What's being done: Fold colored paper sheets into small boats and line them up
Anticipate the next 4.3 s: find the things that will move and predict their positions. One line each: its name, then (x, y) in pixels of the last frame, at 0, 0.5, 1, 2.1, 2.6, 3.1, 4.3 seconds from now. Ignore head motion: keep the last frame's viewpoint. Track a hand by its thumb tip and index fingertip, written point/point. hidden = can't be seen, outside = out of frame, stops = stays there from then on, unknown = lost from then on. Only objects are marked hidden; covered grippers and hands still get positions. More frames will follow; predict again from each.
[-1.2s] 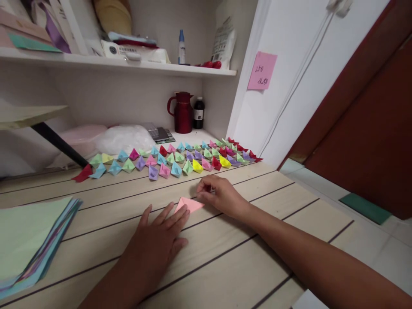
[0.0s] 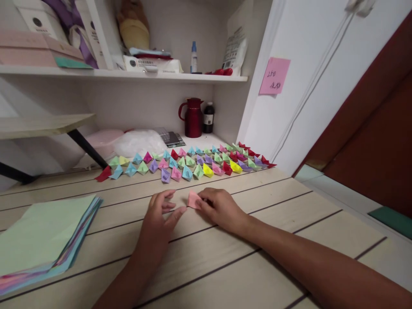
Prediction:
pink folded paper: (194, 200) (192, 206) (196, 211) (195, 209) (200, 213) (196, 217) (192, 217)
left hand: (183, 205)/(176, 195) (190, 208)/(188, 211) (189, 206)/(185, 226) (187, 205)/(183, 228) (193, 206)/(203, 207) (182, 203)/(198, 207) (184, 208)/(185, 214)
right hand: (198, 203)/(201, 210) (193, 205)/(199, 214) (203, 199)/(190, 195) (200, 223)/(188, 189) (200, 218)/(198, 203) (200, 208)/(194, 212) (194, 223)/(192, 213)

